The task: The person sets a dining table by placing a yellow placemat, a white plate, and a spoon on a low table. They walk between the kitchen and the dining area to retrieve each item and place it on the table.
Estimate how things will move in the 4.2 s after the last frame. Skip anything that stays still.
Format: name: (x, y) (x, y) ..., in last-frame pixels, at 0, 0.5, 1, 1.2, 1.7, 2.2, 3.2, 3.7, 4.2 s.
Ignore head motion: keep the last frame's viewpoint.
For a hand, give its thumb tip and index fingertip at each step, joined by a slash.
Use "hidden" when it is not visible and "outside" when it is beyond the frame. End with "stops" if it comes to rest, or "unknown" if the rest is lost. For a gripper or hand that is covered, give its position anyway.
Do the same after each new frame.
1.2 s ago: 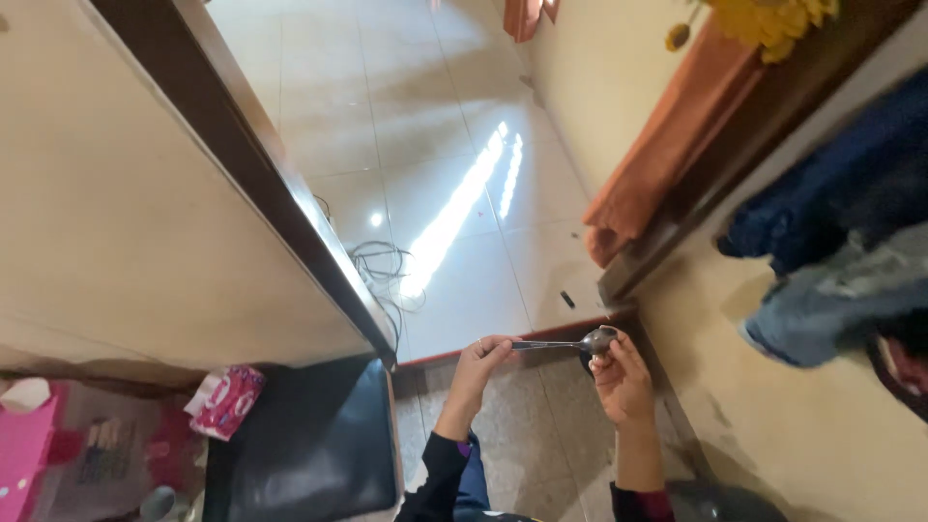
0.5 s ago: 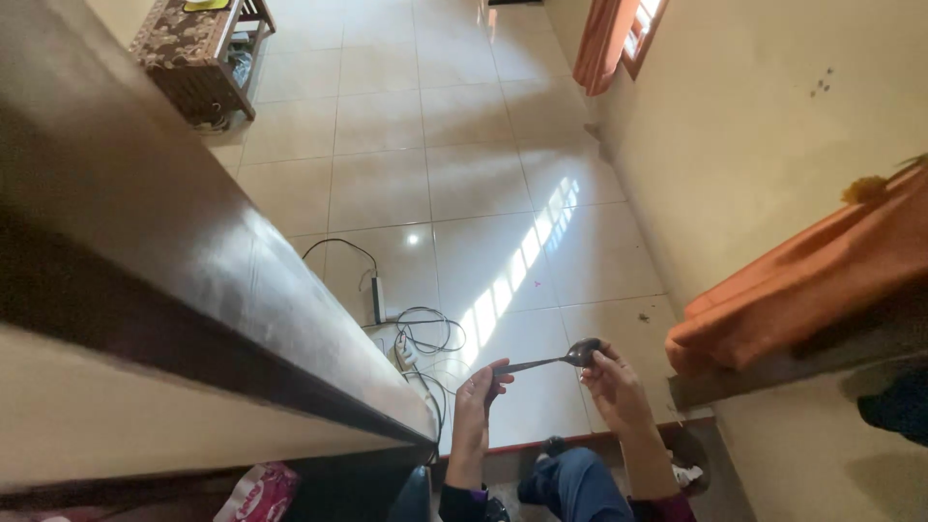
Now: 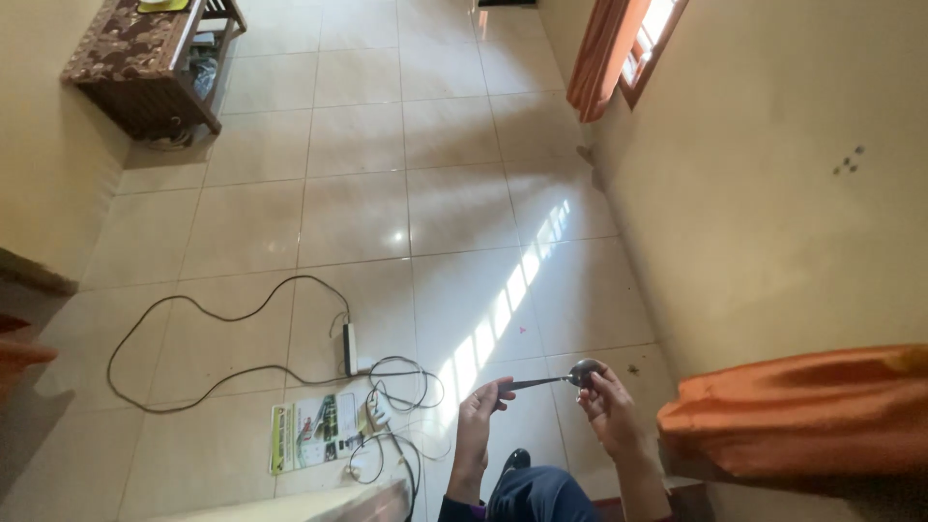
metal spoon: (552, 380) (653, 292) (626, 170) (609, 116) (647, 33) outside outside outside outside
left hand: (494, 383)/(513, 380) (596, 283)/(600, 300) (576, 158)/(584, 173) (560, 109)/(568, 124) (608, 17)/(617, 25) outside outside outside outside
right hand: (598, 375)/(592, 364) (706, 294)/(697, 284) (672, 172)/(662, 165) (653, 114)/(646, 108) (680, 42)/(674, 38) outside outside outside outside

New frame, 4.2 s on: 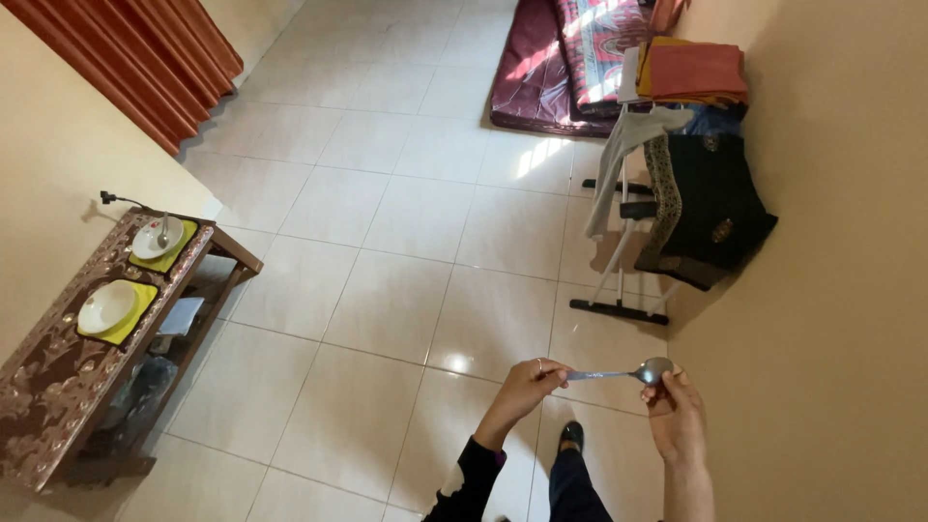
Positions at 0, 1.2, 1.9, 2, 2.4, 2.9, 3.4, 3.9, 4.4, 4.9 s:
metal spoon: (618, 374) (486, 76) (350, 46) (334, 49) (255, 73) (159, 93) (82, 129) (49, 188) (38, 245) (82, 275)
left hand: (565, 371)/(572, 372) (456, 92)/(463, 101) (337, 68)/(345, 73) (328, 74)/(335, 78) (256, 99)/(262, 100) (169, 118)/(173, 120) (114, 142)/(113, 147) (77, 185)/(78, 191) (67, 245)/(62, 250) (87, 279)/(78, 288)
right hand: (669, 373)/(662, 368) (515, 59)/(510, 58) (359, 23)/(355, 27) (340, 24)/(336, 28) (256, 51)/(251, 55) (154, 74)/(149, 77) (81, 123)/(74, 127) (64, 185)/(62, 190) (50, 242)/(51, 245) (86, 276)/(88, 278)

